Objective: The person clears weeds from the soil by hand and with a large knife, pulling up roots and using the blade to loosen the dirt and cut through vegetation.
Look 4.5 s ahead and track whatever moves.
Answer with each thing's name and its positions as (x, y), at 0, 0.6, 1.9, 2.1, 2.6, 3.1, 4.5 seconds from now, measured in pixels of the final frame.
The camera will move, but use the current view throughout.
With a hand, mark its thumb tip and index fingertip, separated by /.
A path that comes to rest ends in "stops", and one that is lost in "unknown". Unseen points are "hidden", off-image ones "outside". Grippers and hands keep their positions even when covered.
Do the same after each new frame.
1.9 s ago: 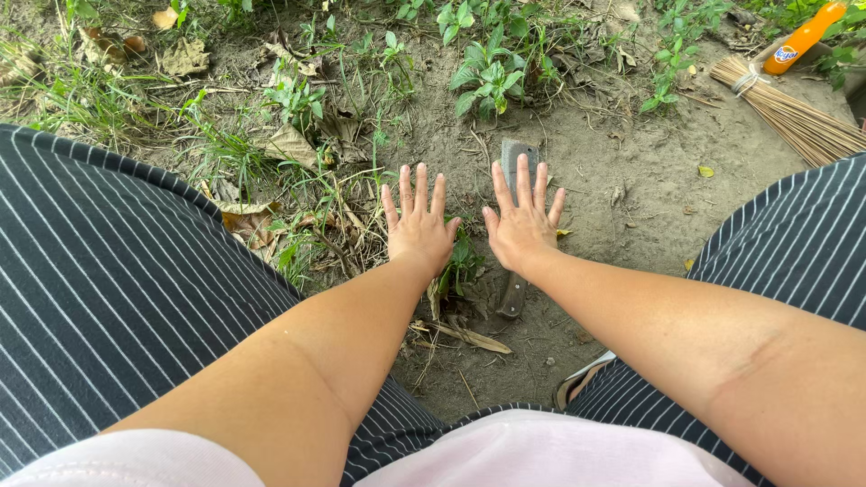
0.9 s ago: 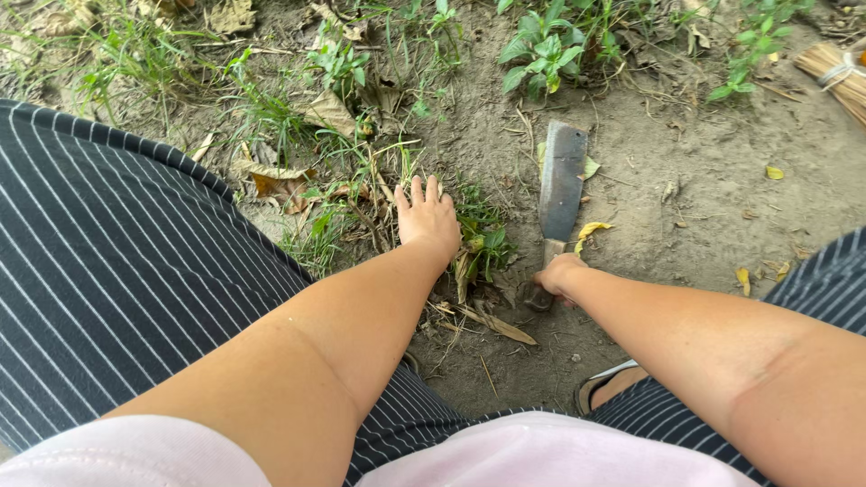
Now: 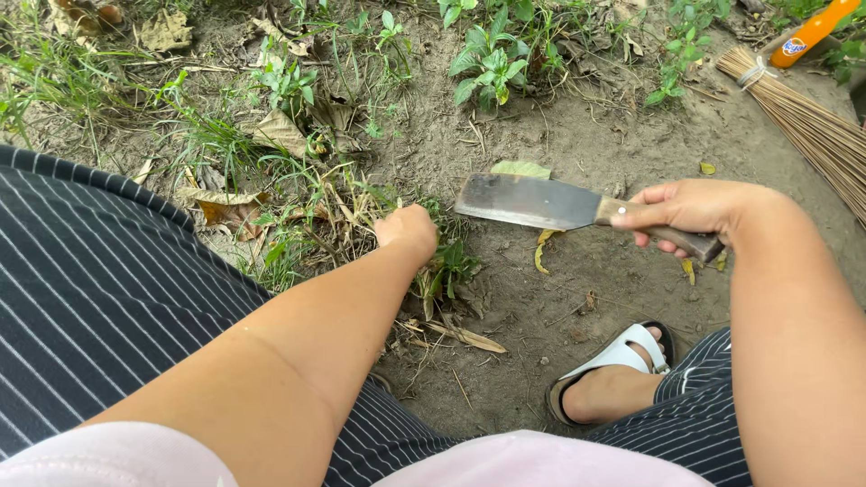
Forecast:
large knife with wooden handle: (582, 210) (550, 230) (510, 257) (545, 230) (514, 251) (555, 173) (587, 188)
bunch of green weeds and grass: (440, 257) (430, 256) (422, 250) (427, 246) (425, 246) (439, 247) (429, 241)
left hand: (429, 230)/(417, 231) (409, 217)/(406, 222) (393, 211)/(408, 180) (393, 199)/(402, 175) (391, 211)/(405, 182) (435, 214)/(426, 180) (395, 180)/(380, 170)
right hand: (615, 234)/(621, 232) (579, 238)/(573, 240) (540, 270)/(536, 292) (574, 237)/(572, 250) (552, 264)/(552, 287) (562, 195)/(561, 208) (617, 199)/(613, 205)

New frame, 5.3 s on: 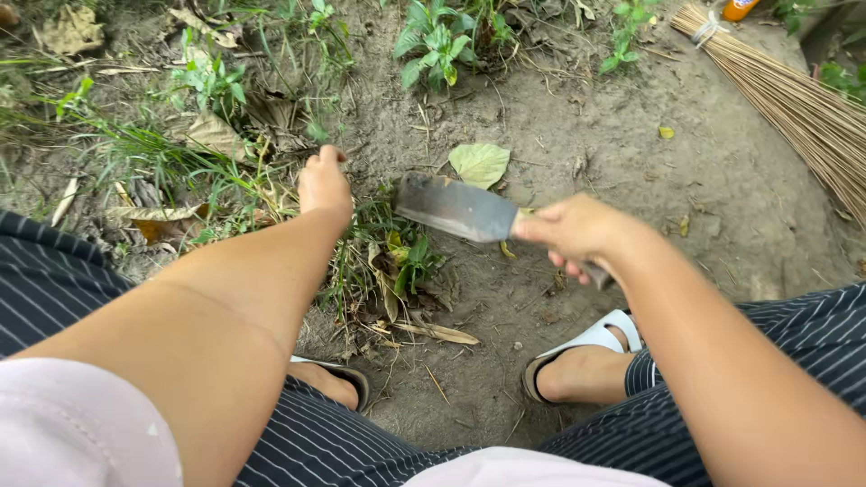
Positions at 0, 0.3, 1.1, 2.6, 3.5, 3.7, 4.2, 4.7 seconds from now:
large knife with wooden handle: (498, 221) (475, 237) (473, 165) (574, 192) (514, 225) (486, 257) (458, 269) (447, 269)
bunch of green weeds and grass: (386, 250) (381, 244) (399, 255) (396, 256) (409, 264) (399, 263) (379, 254) (389, 260)
left hand: (331, 173)/(337, 160) (358, 185)/(360, 177) (370, 204)/(369, 201) (405, 210)/(390, 198) (396, 220)/(393, 218) (394, 224)/(392, 226) (353, 200)/(338, 204) (363, 206)/(347, 209)
right hand: (522, 231)/(528, 233) (506, 246)/(507, 266) (493, 183)/(494, 202) (610, 203)/(622, 218) (504, 257)/(515, 261) (473, 293)/(481, 298) (470, 317)/(482, 314) (455, 319)/(468, 313)

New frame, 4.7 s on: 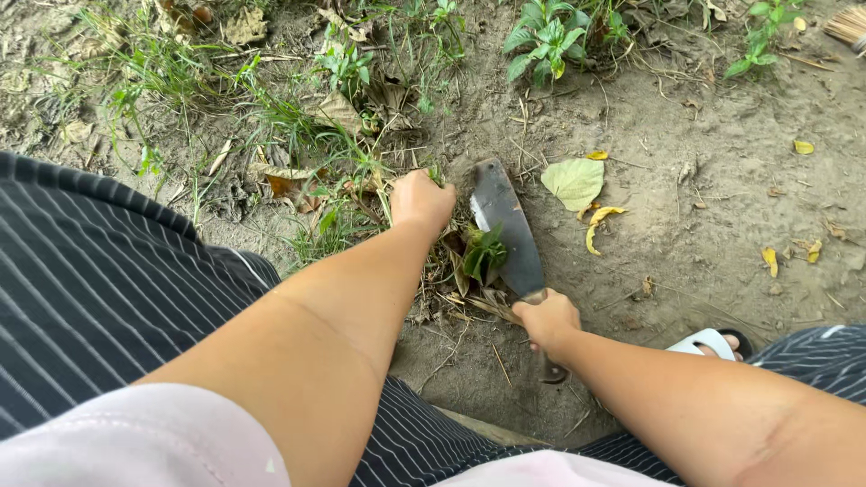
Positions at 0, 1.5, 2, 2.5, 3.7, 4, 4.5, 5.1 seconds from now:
large knife with wooden handle: (517, 260) (529, 277) (539, 289) (565, 260) (482, 247) (525, 224) (500, 250) (487, 250)
bunch of green weeds and grass: (463, 241) (456, 253) (473, 250) (472, 265) (418, 254) (418, 261) (436, 263) (422, 253)
left hand: (448, 186)/(433, 186) (452, 212)/(440, 192) (463, 198)/(451, 186) (471, 215)/(470, 192) (383, 202)/(370, 187) (387, 192)/(387, 176) (417, 179)/(421, 167) (400, 198)/(396, 191)
right hand: (516, 309)/(530, 307) (537, 325)/(553, 320) (542, 340)/(555, 332) (557, 307)/(568, 310) (488, 288)/(500, 281) (500, 264)/(511, 266) (497, 295)/(505, 291) (495, 299)/(505, 294)

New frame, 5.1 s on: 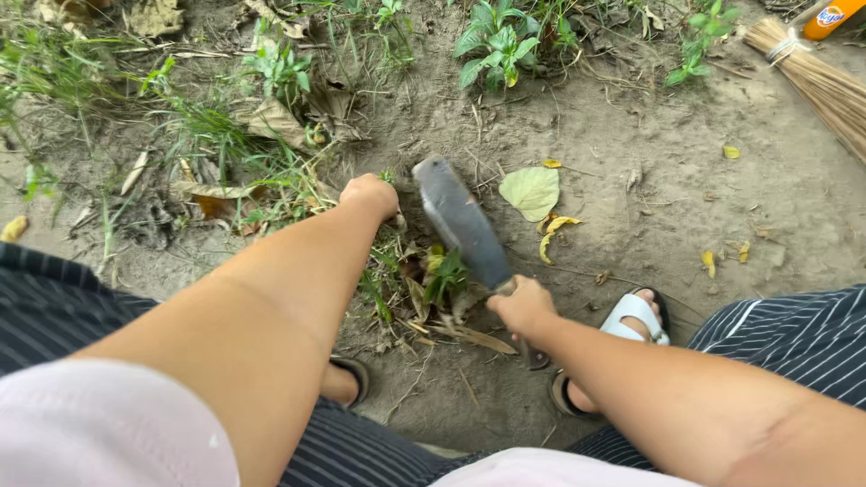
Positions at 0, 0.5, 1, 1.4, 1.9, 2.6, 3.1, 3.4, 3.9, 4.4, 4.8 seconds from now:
large knife with wooden handle: (482, 257) (473, 259) (496, 244) (490, 250) (432, 242) (450, 234) (451, 237) (500, 214) (449, 246) (445, 255) (496, 204)
bunch of green weeds and grass: (413, 260) (399, 259) (425, 277) (425, 275) (278, 210) (379, 251) (337, 189) (422, 237) (367, 244) (358, 235) (353, 233)
left hand: (389, 204)/(384, 197) (363, 198)/(340, 198) (389, 255)/(375, 238) (397, 254)/(409, 232) (268, 174)/(269, 179) (349, 240)/(351, 213) (337, 171)/(336, 180) (397, 238)/(390, 214) (347, 263)/(334, 241) (355, 272)/(347, 259) (353, 266)/(348, 257)
right hand: (492, 306)/(500, 300) (481, 307)/(488, 297) (496, 283)/(504, 279) (492, 289)/(502, 286) (432, 279)/(446, 280) (452, 268)/(464, 271) (461, 274)/(473, 274) (491, 248)/(497, 251) (458, 282)/(465, 282) (451, 292)/(461, 290) (483, 257)/(492, 249)

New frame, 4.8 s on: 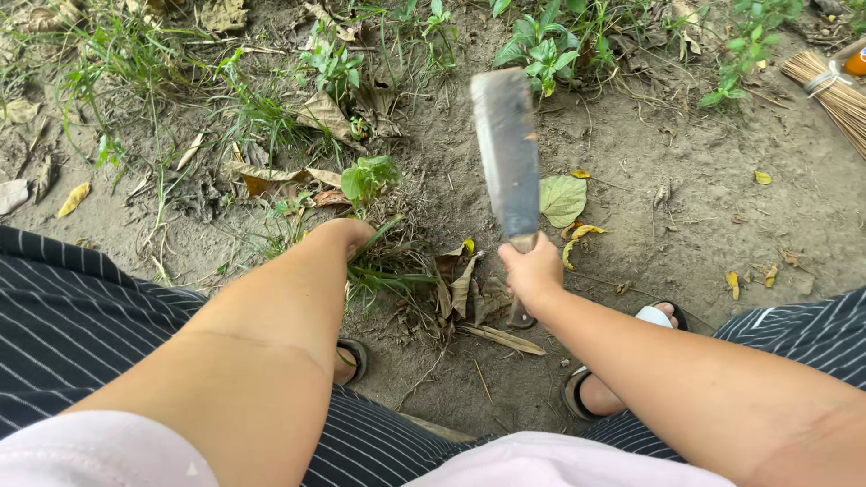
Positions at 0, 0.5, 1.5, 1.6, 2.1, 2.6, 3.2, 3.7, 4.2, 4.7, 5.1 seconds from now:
large knife with wooden handle: (516, 203) (495, 230) (481, 289) (471, 260) (488, 222) (430, 247) (415, 252) (406, 213) (430, 292) (426, 296) (426, 243)
bunch of green weeds and grass: (375, 227) (373, 227) (377, 215) (360, 212) (230, 74) (326, 203) (329, 224) (318, 274) (315, 286) (323, 284) (220, 274)
left hand: (373, 259)/(368, 251) (374, 260)/(369, 254) (374, 246)/(368, 246) (370, 221)/(363, 220) (239, 92)/(235, 100) (328, 222)/(306, 219) (346, 227)/(319, 232) (318, 265)/(311, 287) (318, 276)/(312, 296) (298, 292)/(292, 308) (218, 263)/(200, 283)
right hand: (501, 254)/(510, 247) (496, 284)/(508, 276) (502, 333)/(507, 311) (492, 311)/(501, 300) (490, 265)/(497, 261) (445, 288)/(452, 281) (419, 285)/(439, 292) (416, 275)/(434, 260) (449, 328)/(471, 318) (454, 338)/(467, 308) (443, 288)/(462, 276)

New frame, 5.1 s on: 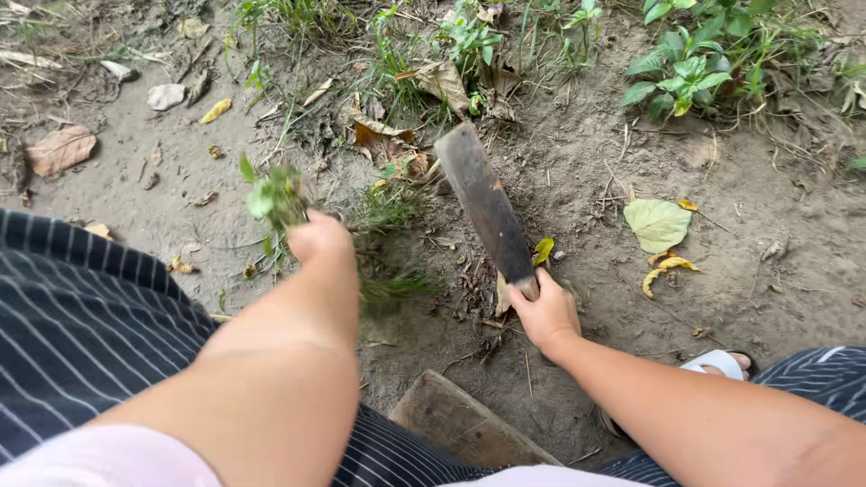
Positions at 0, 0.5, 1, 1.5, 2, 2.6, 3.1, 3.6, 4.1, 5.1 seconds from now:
large knife with wooden handle: (502, 239) (481, 255) (483, 255) (508, 210) (474, 251) (461, 282) (446, 272) (486, 230) (641, 254) (640, 297)
bunch of green weeds and grass: (311, 219) (417, 234) (362, 225) (348, 224) (343, 236) (339, 240) (313, 254) (299, 211) (457, 123) outside
left hand: (313, 209)/(292, 222) (412, 257)/(417, 248) (348, 244)/(345, 222) (355, 224)/(340, 235) (353, 231)/(341, 240) (338, 251)/(341, 256) (312, 241)/(311, 251) (304, 203)/(295, 224) (465, 132)/(443, 148) outside
right hand: (508, 285)/(527, 280) (497, 300)/(514, 294) (498, 297)/(513, 292) (502, 255)/(514, 261) (485, 295)/(495, 293) (476, 324)/(490, 320) (461, 299)/(471, 296) (484, 278)/(497, 277) (608, 258)/(606, 273) (602, 297)/(599, 311)

